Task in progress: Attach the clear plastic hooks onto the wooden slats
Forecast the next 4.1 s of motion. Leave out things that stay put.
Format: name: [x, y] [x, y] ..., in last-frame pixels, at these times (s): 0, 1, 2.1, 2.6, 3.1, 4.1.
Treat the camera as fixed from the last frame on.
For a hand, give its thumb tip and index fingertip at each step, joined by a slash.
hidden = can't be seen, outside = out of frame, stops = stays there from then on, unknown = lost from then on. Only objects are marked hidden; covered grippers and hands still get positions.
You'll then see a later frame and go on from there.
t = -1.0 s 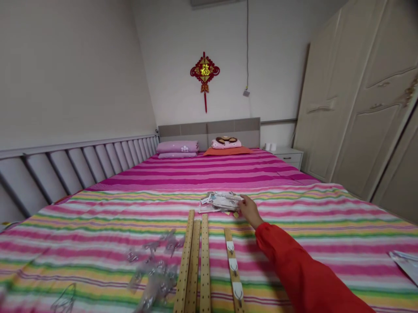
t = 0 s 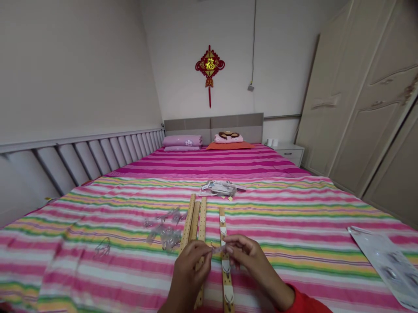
clear plastic hook: [218, 252] [228, 244] [223, 211] stops
left hand: [209, 254]/[214, 253] [220, 238]/[220, 237] [221, 208]/[220, 209] unknown
right hand: [227, 247]/[223, 242] [234, 234]/[236, 245] [224, 205]/[227, 207] [224, 207]/[227, 209] [224, 209]/[226, 208] [228, 214]/[230, 215]

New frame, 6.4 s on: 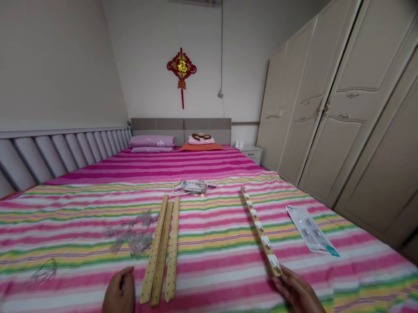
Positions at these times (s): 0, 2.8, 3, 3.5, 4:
wooden slat with white hooks: [260, 230] [268, 225] stops
perforated wooden slat: [173, 245] [192, 250] [191, 242] stops
clear plastic hook: [244, 190] [250, 196] stops
clear plastic hook: hidden [124, 259] [123, 263] [128, 265] [156, 269]
left hand: [129, 274]/[131, 269] [131, 260]/[129, 268] [130, 265]/[128, 272] [128, 268]/[129, 272] [155, 269]/[154, 271]
right hand: [281, 271]/[278, 265] [187, 286]/[190, 296] [161, 275]/[166, 281] [144, 274]/[146, 273] [162, 263]/[165, 262]

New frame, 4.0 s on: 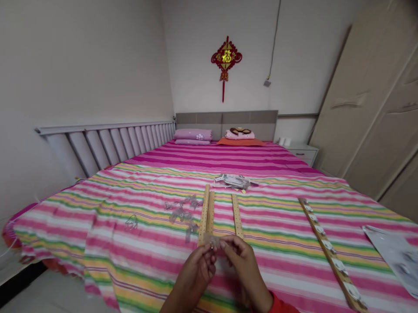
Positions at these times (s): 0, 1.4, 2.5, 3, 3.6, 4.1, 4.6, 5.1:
perforated wooden slat: [238, 226] [238, 226] [238, 226] [238, 226] [238, 226] [238, 226] [244, 245] [241, 234]
clear plastic hook: [212, 244] [244, 222] [236, 197] stops
left hand: [211, 245]/[210, 246] [242, 219]/[238, 221] [235, 196]/[232, 198] [235, 194]/[234, 195] [226, 188]/[225, 191] [186, 227]/[184, 232] [188, 238]/[186, 244] [183, 237]/[182, 243]
right hand: [221, 241]/[220, 242] [248, 218]/[249, 223] [239, 196]/[239, 197] [238, 197]/[239, 198] [246, 199]/[247, 203] [259, 237]/[257, 241] [249, 258]/[248, 271] [213, 249]/[215, 256]

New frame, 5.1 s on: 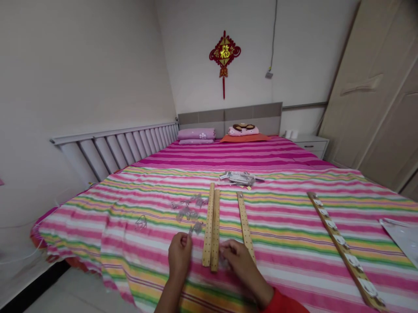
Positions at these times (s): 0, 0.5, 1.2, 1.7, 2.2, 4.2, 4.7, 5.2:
clear plastic hook: [197, 228] [196, 228] [201, 230] [202, 233] [231, 234] [242, 204] stops
left hand: [190, 235]/[189, 241] [188, 236]/[187, 242] [179, 234]/[177, 240] [198, 235]/[197, 240] [224, 220]/[223, 222] [240, 202]/[239, 205] [240, 203]/[238, 205] unknown
right hand: [219, 246]/[221, 253] [201, 229]/[201, 233] [204, 228]/[200, 228] [209, 222]/[206, 225] [236, 234]/[238, 237] [246, 203]/[248, 205] stops

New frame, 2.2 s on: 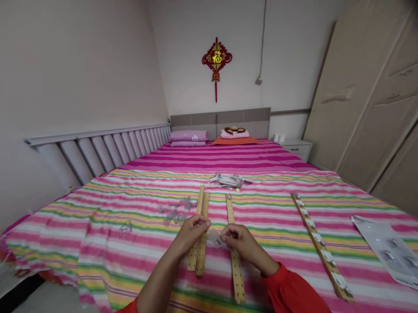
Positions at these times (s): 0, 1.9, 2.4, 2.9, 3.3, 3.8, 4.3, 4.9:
clear plastic hook: [216, 237] [230, 207] stops
clear plastic hook: hidden hidden hidden hidden [189, 234] [186, 237] [184, 238] [210, 256]
left hand: [209, 223]/[209, 225] [228, 205]/[227, 207] [228, 206]/[226, 207] unknown
right hand: [220, 237]/[223, 240] [234, 205]/[235, 207] [233, 206]/[235, 207] [233, 207]/[236, 208] [243, 221]/[245, 223] [212, 254]/[215, 258] [205, 264]/[208, 271] [212, 257]/[214, 262]

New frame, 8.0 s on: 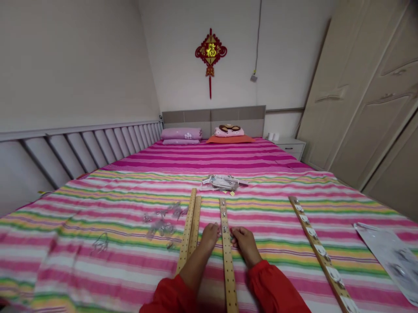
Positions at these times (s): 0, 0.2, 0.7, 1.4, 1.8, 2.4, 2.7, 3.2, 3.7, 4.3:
clear plastic hook: [170, 244] [170, 244] [168, 248] [172, 248] [213, 296] [218, 287] [225, 284] [230, 273] [227, 251] [227, 248]
left hand: [219, 225]/[220, 231] [212, 243]/[212, 244] [169, 249]/[166, 249] [165, 252]/[169, 250] [200, 291]/[208, 288] [210, 293]/[212, 289] [216, 295]/[218, 295] [225, 272]/[224, 276] [222, 246]/[223, 248] [222, 242]/[221, 246]
right hand: [230, 227]/[233, 233] [236, 237]/[238, 245] [228, 274]/[227, 277] [219, 288]/[219, 291] [227, 276]/[223, 295] [221, 296]/[222, 299] [231, 290]/[234, 299] [235, 270]/[237, 277] [231, 244]/[235, 250] [232, 243]/[234, 247]

